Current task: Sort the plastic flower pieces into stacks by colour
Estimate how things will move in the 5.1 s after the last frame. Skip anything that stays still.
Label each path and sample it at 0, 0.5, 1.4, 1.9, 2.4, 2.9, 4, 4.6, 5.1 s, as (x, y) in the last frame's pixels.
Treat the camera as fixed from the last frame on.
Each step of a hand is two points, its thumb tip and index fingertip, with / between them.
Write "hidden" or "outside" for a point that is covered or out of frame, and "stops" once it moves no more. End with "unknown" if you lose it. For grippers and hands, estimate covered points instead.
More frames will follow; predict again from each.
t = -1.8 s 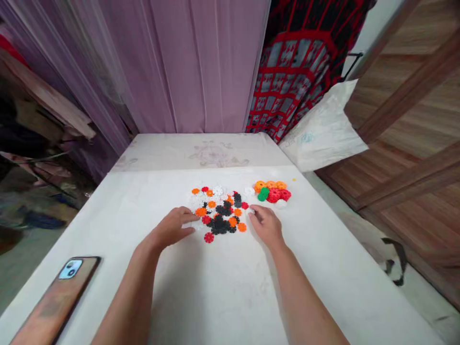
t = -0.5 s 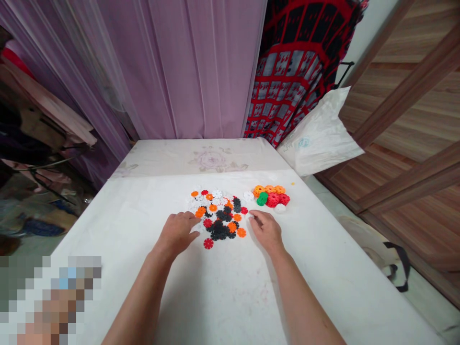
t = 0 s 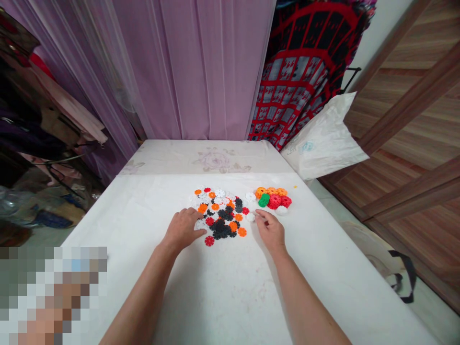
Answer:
white plastic flower piece: (199, 224) (197, 221) (250, 191) (251, 193) (251, 196) (251, 196) (251, 196) hidden hidden
white plastic flower piece: hidden hidden hidden hidden hidden hidden (220, 192) (249, 193) (251, 195)
left hand: (203, 231)/(202, 220) (195, 227)/(196, 218) (248, 199)/(250, 185) (250, 201)/(250, 187) (212, 198)/(212, 193) (210, 229)/(215, 218) (221, 197)/(221, 188) (248, 199)/(249, 182) (250, 200)/(249, 184)
right hand: (257, 217)/(255, 212) (260, 218)/(255, 215) (270, 215)/(263, 213) (269, 215)/(261, 213) (267, 215)/(260, 214) stops

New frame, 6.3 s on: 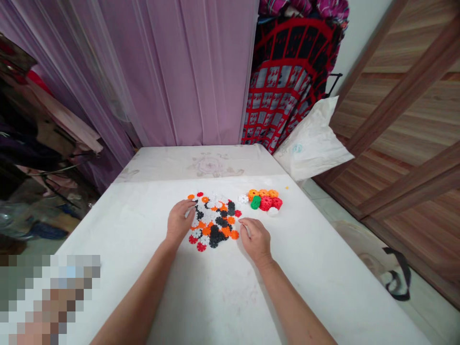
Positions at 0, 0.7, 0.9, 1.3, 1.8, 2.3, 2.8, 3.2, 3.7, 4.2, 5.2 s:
white plastic flower piece: hidden hidden hidden hidden (211, 197) (225, 195) (236, 193) (244, 199) stops
left hand: (194, 209)/(196, 205) (210, 203)/(211, 205) (210, 204)/(211, 204) (213, 205)/(212, 199) (210, 200)/(210, 194) (226, 197)/(223, 192) (234, 195)/(231, 191) (202, 184)/(202, 185) (184, 209)/(186, 205) stops
right hand: (246, 226)/(238, 224) (247, 225)/(240, 223) (247, 225)/(240, 223) (246, 225)/(239, 224) (247, 225)/(240, 224) (247, 224)/(240, 223) (247, 224)/(238, 223) (247, 224)/(239, 224) (242, 229)/(237, 227) (238, 240)/(234, 235) (230, 235)/(224, 233)

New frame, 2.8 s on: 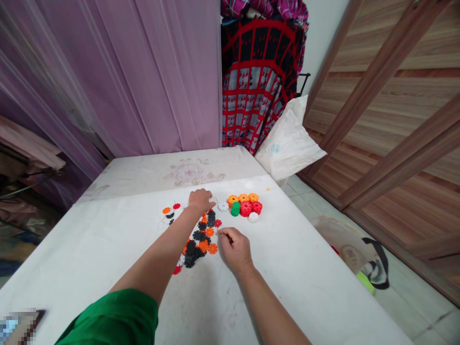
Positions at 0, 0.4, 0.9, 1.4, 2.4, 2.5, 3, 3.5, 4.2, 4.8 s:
white plastic flower piece: (215, 201) (223, 207) stops
left hand: (214, 203)/(211, 198) (177, 195)/(178, 196) (157, 226)/(161, 220) (154, 225)/(158, 220) (156, 224)/(160, 220) stops
right hand: (225, 235)/(217, 235) (225, 235)/(218, 235) (221, 241)/(215, 240) (217, 254)/(212, 249) (207, 251)/(201, 248) (196, 256)/(192, 248) (204, 259)/(196, 256) (190, 255)/(183, 247) (179, 265)/(179, 254) (183, 261)/(179, 252)

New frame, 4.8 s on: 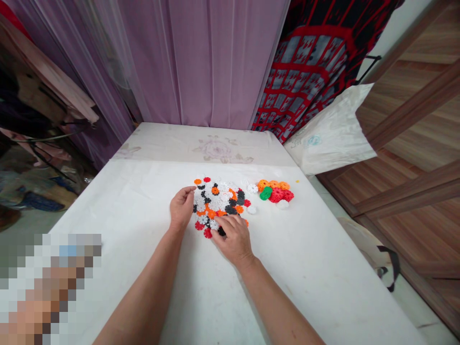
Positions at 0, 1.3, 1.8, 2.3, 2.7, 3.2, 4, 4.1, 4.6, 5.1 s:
white plastic flower piece: (215, 224) (254, 208) (252, 209) (252, 209) (252, 209) hidden hidden hidden hidden hidden
white plastic flower piece: hidden hidden hidden hidden hidden (229, 197) (255, 199) (258, 204) (252, 207) (252, 207)
right hand: (216, 228)/(212, 219) (257, 206)/(256, 208) (260, 206)/(258, 207) (260, 210)/(257, 208) (259, 211)/(256, 208) (233, 203)/(232, 198) (254, 203)/(259, 195) (260, 207)/(266, 199) (253, 211)/(258, 199) (256, 209)/(257, 199)

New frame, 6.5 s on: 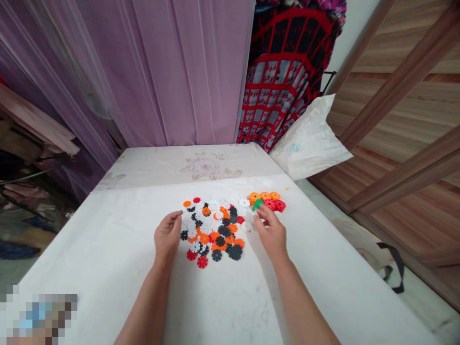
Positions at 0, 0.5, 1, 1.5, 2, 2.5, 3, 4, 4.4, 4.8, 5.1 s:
white plastic flower piece: (254, 215) (250, 223) (248, 224) (247, 226) (247, 226) (247, 226) (247, 226) hidden hidden hidden hidden
white plastic flower piece: hidden hidden hidden hidden hidden hidden hidden (222, 224) (243, 219) (249, 225) (247, 226)
right hand: (256, 216)/(258, 206) (252, 227)/(253, 212) (248, 229)/(246, 213) (247, 230)/(249, 214) (246, 226)/(241, 218) (222, 239)/(218, 242) (232, 240)/(229, 245) (224, 227)/(221, 225) (245, 219)/(241, 217) (251, 222)/(254, 223) (249, 221)/(251, 223)

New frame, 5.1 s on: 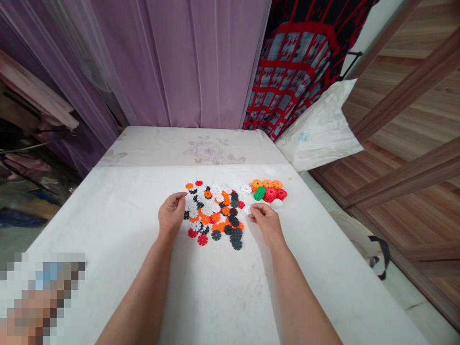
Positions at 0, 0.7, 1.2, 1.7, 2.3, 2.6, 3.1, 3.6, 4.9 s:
white plastic flower piece: hidden hidden hidden (219, 199) (240, 195) (250, 206) (247, 209) (244, 211) (244, 211)
right hand: (249, 206)/(251, 208) (244, 214)/(245, 205) (244, 214)/(245, 206) (223, 200)/(221, 196) (239, 199)/(241, 190) (251, 211)/(256, 199) (247, 213)/(250, 198) (257, 209)/(255, 199) (235, 209)/(237, 198)

